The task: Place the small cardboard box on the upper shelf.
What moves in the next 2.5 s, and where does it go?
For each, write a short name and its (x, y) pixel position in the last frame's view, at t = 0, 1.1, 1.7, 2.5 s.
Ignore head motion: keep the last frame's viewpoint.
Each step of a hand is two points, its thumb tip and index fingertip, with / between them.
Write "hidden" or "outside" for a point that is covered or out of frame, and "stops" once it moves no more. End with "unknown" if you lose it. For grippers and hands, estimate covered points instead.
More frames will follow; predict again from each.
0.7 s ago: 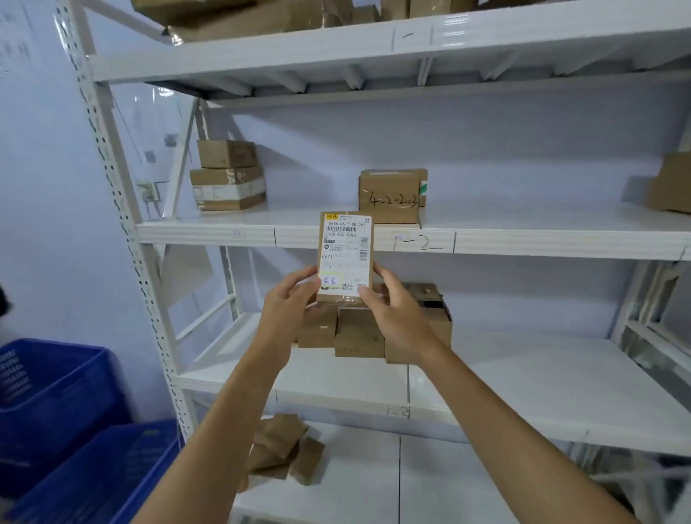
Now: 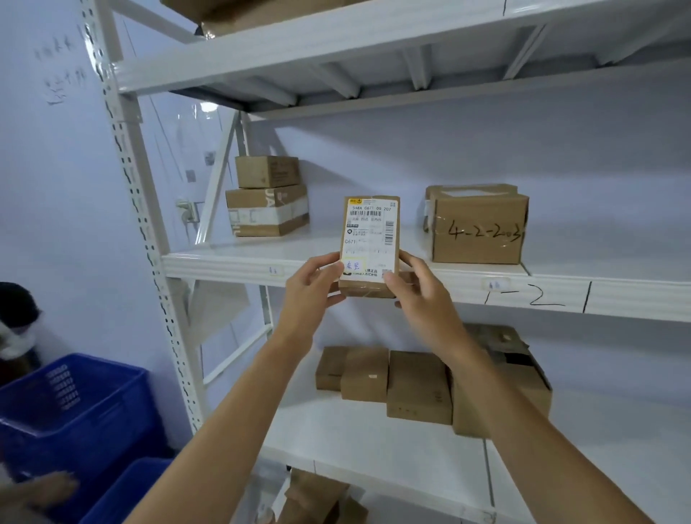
small cardboard box with white shipping label: (369, 245) (277, 208) (283, 220) (288, 233)
left hand: (337, 267)/(343, 258) (252, 218)/(267, 218) (259, 230)/(273, 230) (257, 236)/(271, 233)
right hand: (386, 272)/(390, 251) (288, 221)/(301, 210) (293, 224)/(298, 232) (302, 223)/(319, 226)

